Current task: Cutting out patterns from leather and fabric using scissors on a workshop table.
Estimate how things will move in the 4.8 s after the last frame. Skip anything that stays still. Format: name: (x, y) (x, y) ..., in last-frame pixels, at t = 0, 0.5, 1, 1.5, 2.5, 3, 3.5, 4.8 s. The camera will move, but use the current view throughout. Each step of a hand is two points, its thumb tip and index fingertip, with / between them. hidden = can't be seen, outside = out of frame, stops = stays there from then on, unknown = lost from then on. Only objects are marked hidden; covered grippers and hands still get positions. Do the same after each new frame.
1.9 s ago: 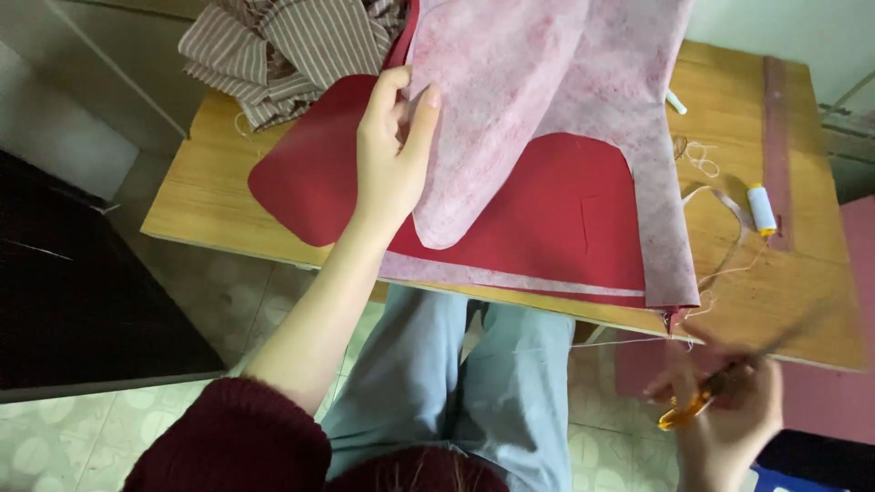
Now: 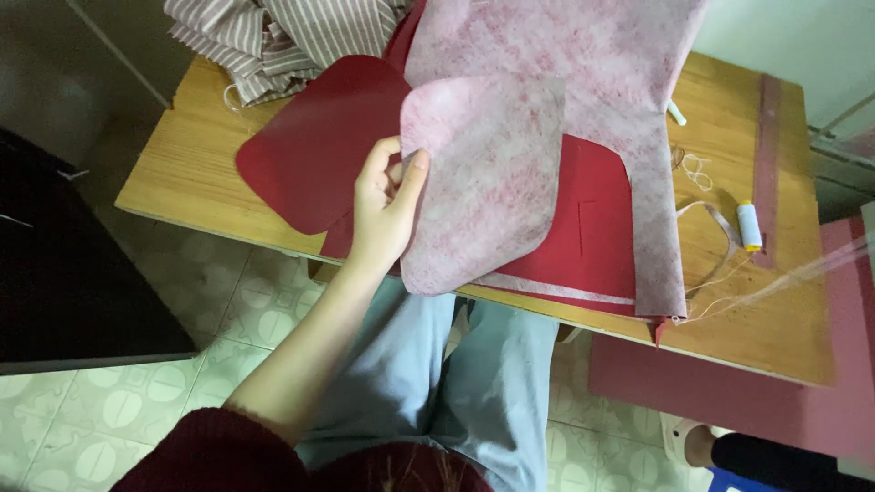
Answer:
rounded mottled pink leather cutout: (479, 178) (489, 185) (518, 195) (541, 242) (530, 242) (530, 244) (541, 257) (533, 253)
orange-handled scissors: hidden hidden (831, 390) (636, 415) (557, 423) (555, 422) (573, 420) (642, 370)
left hand: (421, 157)/(418, 145) (428, 160)/(425, 148) (441, 185)/(437, 171) (511, 204)/(519, 153) (466, 329)/(477, 316) (507, 327)/(519, 351) (519, 341)/(533, 366) (520, 305)/(540, 323)

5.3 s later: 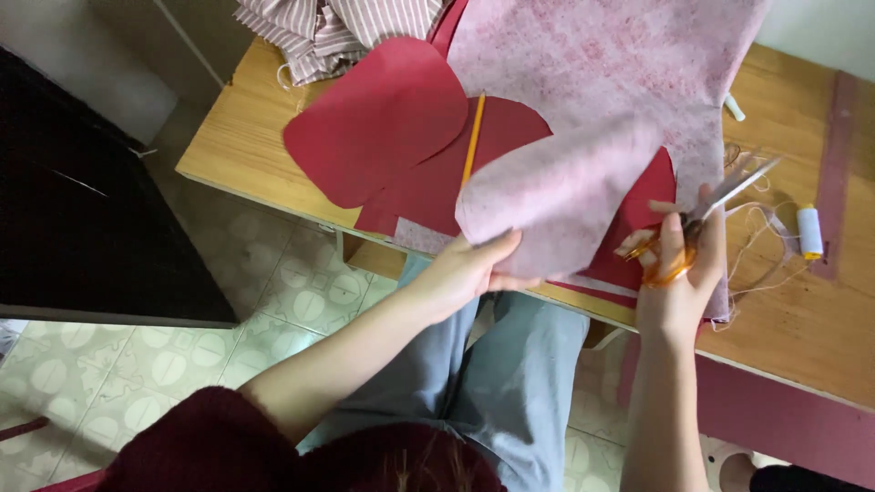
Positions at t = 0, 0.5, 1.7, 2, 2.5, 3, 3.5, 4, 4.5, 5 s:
rounded mottled pink leather cutout: (558, 195) (563, 173) (558, 179) (556, 176) (558, 180) (558, 187) (552, 188) (568, 183) (574, 189) (601, 200)
orange-handled scissors: (692, 223) (695, 217) (650, 234) (568, 242) (565, 246) (680, 226) (722, 224) (714, 213) (694, 216) (700, 218)
left hand: (520, 233)/(540, 217) (537, 210)/(548, 199) (539, 231)/(542, 198) (528, 241)/(533, 213) (533, 250)/(533, 221) (527, 235)/(524, 217) (510, 263)/(517, 217) (524, 190)/(535, 187) (551, 207)/(523, 163) (571, 178)/(550, 149)
right hand: (674, 218)/(696, 186) (678, 220)/(701, 191) (631, 241)/(634, 209) (545, 261)/(549, 225) (540, 260)/(549, 223) (651, 224)/(669, 198) (690, 221)/(714, 199) (697, 216)/(718, 188) (679, 219)/(689, 192) (684, 219)/(691, 194)

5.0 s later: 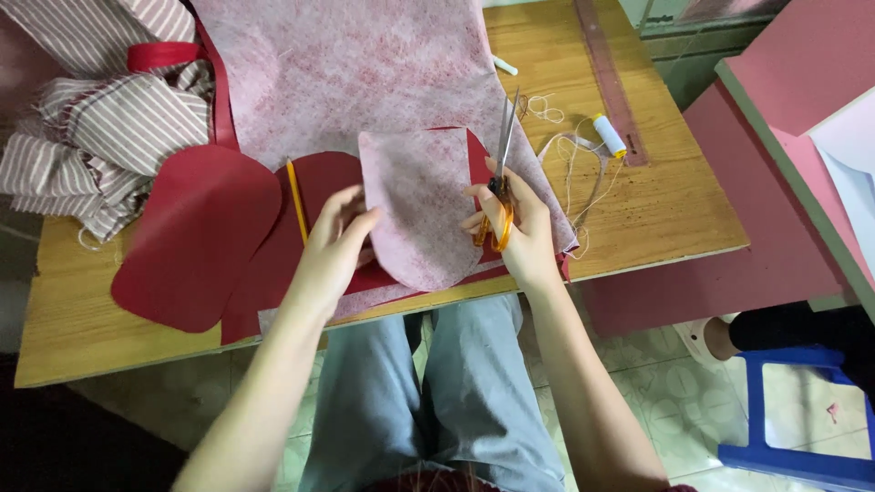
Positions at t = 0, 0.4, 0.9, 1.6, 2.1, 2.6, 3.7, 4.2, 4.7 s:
rounded mottled pink leather cutout: (421, 205) (419, 200) (418, 203) (411, 169) (396, 153) (407, 164) (410, 171) stops
orange-handled scissors: (499, 180) (488, 181) (495, 191) (498, 160) (498, 169) (477, 174) (485, 177) stops
left hand: (378, 204)/(359, 183) (393, 182)/(376, 178) (404, 166)/(389, 153) (379, 135)/(336, 151) (358, 115)/(326, 141) (369, 122)/(377, 127) (377, 130)/(382, 136) (378, 133)/(383, 141) (373, 130)/(384, 133)
right hand: (483, 190)/(486, 163) (472, 201)/(479, 161) (464, 207)/(479, 156) (482, 192)/(497, 153) (483, 194)/(491, 158) (471, 194)/(469, 209) (481, 199)/(476, 202) (486, 200)/(478, 192) (485, 199)/(477, 192)

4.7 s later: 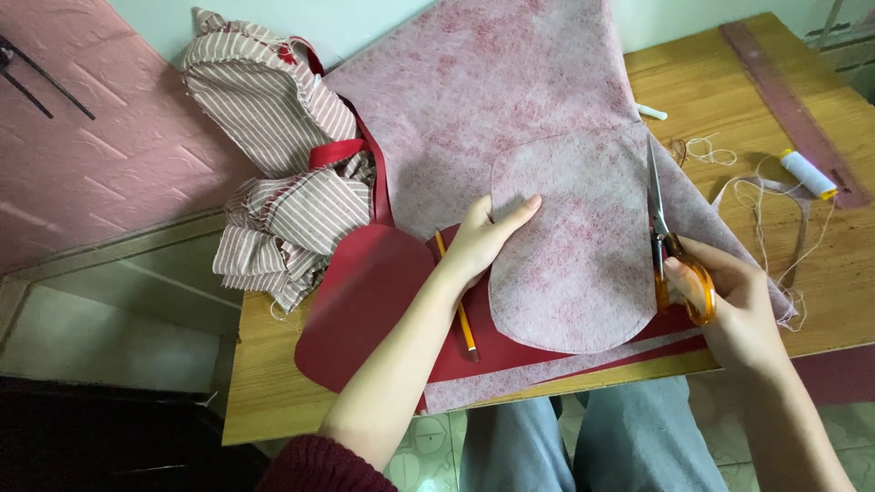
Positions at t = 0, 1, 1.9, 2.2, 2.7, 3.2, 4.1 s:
orange-handled scissors: (663, 238) (664, 241) (678, 243) (686, 246) stops
right hand: (666, 263)/(649, 253) (663, 270)/(648, 235) (672, 267)/(665, 236) (676, 273)/(665, 238) (668, 266)/(662, 211) (665, 262)/(657, 227) (681, 269)/(670, 220)

